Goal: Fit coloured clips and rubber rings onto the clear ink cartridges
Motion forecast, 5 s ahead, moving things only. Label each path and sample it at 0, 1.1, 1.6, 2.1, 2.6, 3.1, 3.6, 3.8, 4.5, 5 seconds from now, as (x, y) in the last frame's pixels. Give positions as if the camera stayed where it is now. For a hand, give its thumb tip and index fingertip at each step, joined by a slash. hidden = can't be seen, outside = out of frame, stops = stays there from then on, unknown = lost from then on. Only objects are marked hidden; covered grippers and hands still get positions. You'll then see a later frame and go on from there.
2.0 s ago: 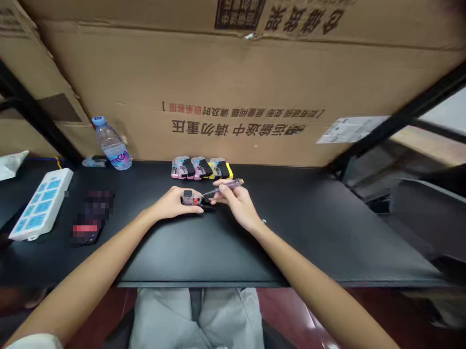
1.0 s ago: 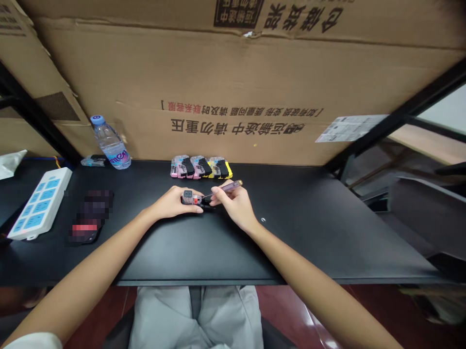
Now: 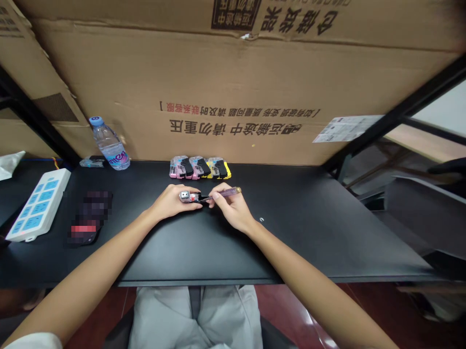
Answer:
purple screwdriver: (226, 193) (227, 191) (218, 195) (227, 187) (231, 187) (228, 187) (232, 186) (220, 194) (214, 198) (218, 198)
clear ink cartridge: (188, 197) (187, 195) (176, 184) (189, 201) (187, 202) (187, 201) (188, 196) (190, 192) (196, 188) (195, 190)
black cartridge clip: (202, 199) (202, 197) (194, 183) (206, 208) (204, 211) (204, 210) (204, 209) (206, 202) (203, 199) (202, 201)
left hand: (201, 206)/(200, 194) (199, 207)/(199, 192) (193, 191)/(190, 181) (200, 216)/(202, 201) (199, 217)/(194, 206) (198, 217)/(195, 206) (197, 212)/(194, 201) (200, 208)/(196, 189) (200, 195)/(198, 193) (200, 196)/(199, 192)
right hand: (211, 192)/(209, 198) (214, 187)/(211, 194) (208, 194)/(208, 204) (214, 185)/(212, 191) (219, 186)/(219, 194) (216, 190)/(213, 194) (224, 182)/(218, 190) (213, 196)/(209, 197) (206, 201)/(206, 202) (207, 197)/(206, 197)

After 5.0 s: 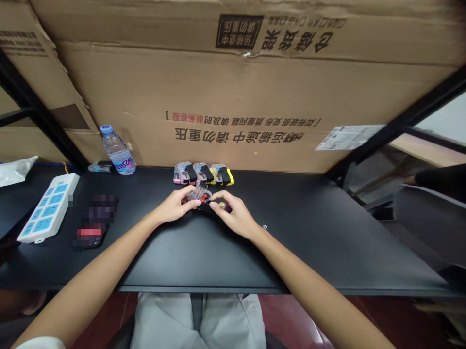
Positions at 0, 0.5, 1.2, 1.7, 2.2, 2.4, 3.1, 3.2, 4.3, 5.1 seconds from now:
purple screwdriver: (221, 205) (226, 207) (226, 208) (258, 184) (258, 179) (241, 186) hidden hidden (225, 210) (224, 208)
clear ink cartridge: (199, 196) (201, 197) (195, 192) (163, 174) (158, 178) (158, 179) (156, 174) (157, 173) (145, 172) (145, 172)
black cartridge clip: (206, 207) (208, 208) (207, 204) (245, 182) (246, 182) hidden hidden hidden (244, 175) (244, 175)
clear ink cartridge: (218, 171) (218, 171) (218, 171) (218, 171) (218, 171) (218, 171) (221, 165) (222, 163) (201, 202) (195, 204)
black cartridge clip: (224, 174) (224, 174) (224, 174) (224, 174) (224, 174) (224, 174) (228, 168) (229, 166) (213, 209) (209, 212)
left hand: (203, 202)/(202, 198) (204, 203)/(205, 199) (199, 195)/(198, 193) (166, 173)/(166, 162) (161, 178)/(159, 169) (161, 178)/(158, 170) (167, 184)/(165, 175) (168, 186)/(164, 175) (191, 189)/(192, 187) (204, 221)/(203, 205)
right hand: (211, 203)/(210, 202) (212, 202)/(212, 209) (214, 201)/(218, 212) (250, 181)/(252, 189) (251, 176)/(250, 176) (237, 183)/(235, 173) (232, 180)/(227, 167) (233, 179)/(229, 165) (217, 212)/(209, 186) (217, 210)/(210, 196)

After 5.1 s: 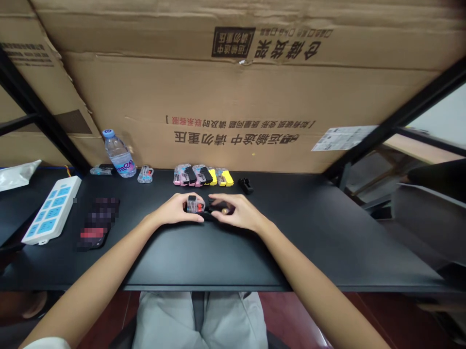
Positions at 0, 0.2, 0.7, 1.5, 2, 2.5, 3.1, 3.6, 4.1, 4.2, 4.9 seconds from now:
purple screwdriver: (223, 208) (243, 193) (251, 187) (234, 201) (237, 206) (233, 202) (233, 201) (243, 196) (234, 199) (234, 200) (223, 202)
clear ink cartridge: (194, 205) (195, 205) (194, 205) (195, 208) (194, 208) (195, 207) (194, 206) (194, 207) (188, 197) stops
black cartridge clip: (208, 212) (210, 216) (209, 215) (211, 216) (211, 216) (209, 213) (210, 213) (211, 216) (202, 196) stops
left hand: (204, 221)/(202, 205) (205, 221)/(204, 208) (203, 220)/(202, 210) (208, 225)/(208, 212) (208, 224)/(209, 211) (207, 223)/(208, 209) (207, 223)/(208, 206) (207, 222)/(208, 207) (202, 203)/(201, 191) stops
right hand: (216, 211)/(210, 197) (233, 191)/(233, 194) (243, 187)/(250, 194) (216, 195)/(213, 203) (218, 205)/(213, 210) (213, 194)/(205, 195) (216, 188)/(211, 204) (224, 184)/(220, 200) (216, 191)/(216, 204) (215, 192)/(216, 202) (210, 203)/(203, 201)

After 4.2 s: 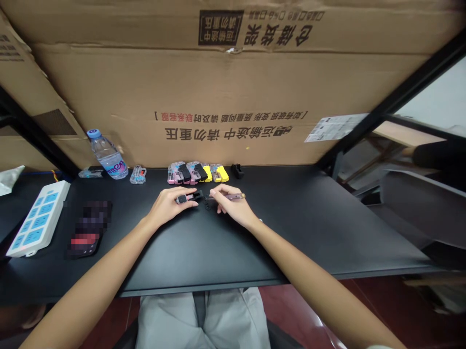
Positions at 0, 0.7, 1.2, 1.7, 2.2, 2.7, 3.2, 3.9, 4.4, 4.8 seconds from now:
purple screwdriver: (229, 197) (218, 199) (218, 197) (223, 194) (226, 192) (214, 201) (214, 201) (221, 203) (251, 180) (253, 178)
clear ink cartridge: (184, 199) (184, 199) (187, 202) (185, 199) (173, 182) (191, 189) (192, 186) (192, 191) (152, 171) (156, 179)
black cartridge clip: (197, 196) (197, 195) (198, 197) (195, 194) (189, 181) (200, 199) (199, 198) (203, 201) (240, 180) (240, 181)
left hand: (197, 203)/(198, 190) (195, 203)/(196, 190) (195, 203)/(198, 191) (196, 205)/(194, 189) (188, 187)/(176, 180) (199, 196)/(198, 189) (197, 192)/(197, 191) (198, 197)/(197, 192) (158, 175)/(152, 163) (162, 180)/(157, 173)
right hand: (209, 190)/(211, 199) (205, 201)/(198, 199) (201, 198)/(199, 201) (209, 195)/(205, 200) (213, 191)/(209, 198) (204, 202)/(203, 200) (202, 202)/(203, 202) (208, 198)/(217, 208) (246, 181)/(247, 187) (246, 176)/(243, 178)

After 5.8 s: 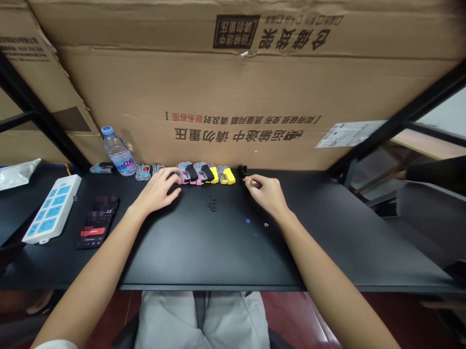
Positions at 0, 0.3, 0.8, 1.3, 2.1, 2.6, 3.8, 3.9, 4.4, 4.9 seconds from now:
purple screwdriver: (255, 183) (253, 185) (247, 188) (224, 210) (225, 212) (233, 201) (231, 197) (229, 198) (237, 190) (245, 191)
clear ink cartridge: (184, 169) (184, 169) (175, 169) (199, 204) (192, 203) (193, 204) (195, 205) (195, 204) (194, 203) (186, 195)
black cartridge clip: (192, 173) (192, 173) (185, 168) (217, 204) (207, 213) (209, 214) (211, 214) (210, 213) (211, 213) (204, 202)
left hand: (179, 188)/(181, 185) (184, 194)/(191, 185) (181, 178)/(181, 177) (205, 206)/(211, 199) (202, 219)/(195, 207) (204, 220)/(199, 207) (207, 222)/(207, 209) (207, 222)/(207, 210) (206, 220)/(207, 204) (202, 208)/(200, 197)
right hand: (249, 183)/(243, 182) (246, 184)/(240, 183) (240, 185)/(235, 188) (213, 208)/(209, 201) (214, 212)/(214, 215) (222, 199)/(217, 202) (210, 202)/(209, 204) (211, 200)/(209, 205) (218, 190)/(216, 198) (224, 187)/(221, 190)

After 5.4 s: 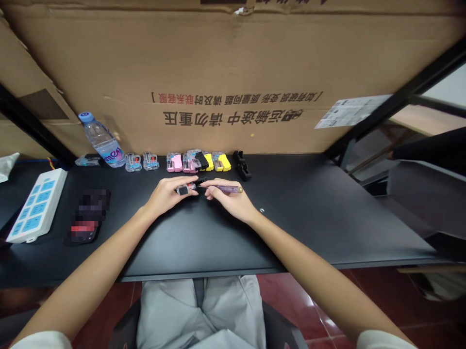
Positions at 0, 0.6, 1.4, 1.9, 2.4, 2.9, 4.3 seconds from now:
purple screwdriver: (226, 189) (224, 188) (228, 182) (219, 190) (215, 189) (231, 184) (223, 193)
clear ink cartridge: (185, 189) (188, 191) (190, 187) (171, 173) (173, 173) (189, 178) (196, 181)
black cartridge clip: (199, 185) (201, 186) (201, 184) (187, 171) (189, 170) (204, 187) (202, 194)
left hand: (197, 194)/(200, 178) (197, 194)/(200, 179) (197, 195)/(198, 179) (186, 176)/(175, 169) (188, 177)/(174, 170) (197, 184)/(194, 178) (197, 186)/(199, 179)
right hand: (208, 187)/(201, 188) (205, 187)/(201, 189) (210, 176)/(206, 183) (204, 192)/(201, 196) (204, 188)/(201, 189) (219, 179)/(212, 182) (206, 190)/(205, 193)

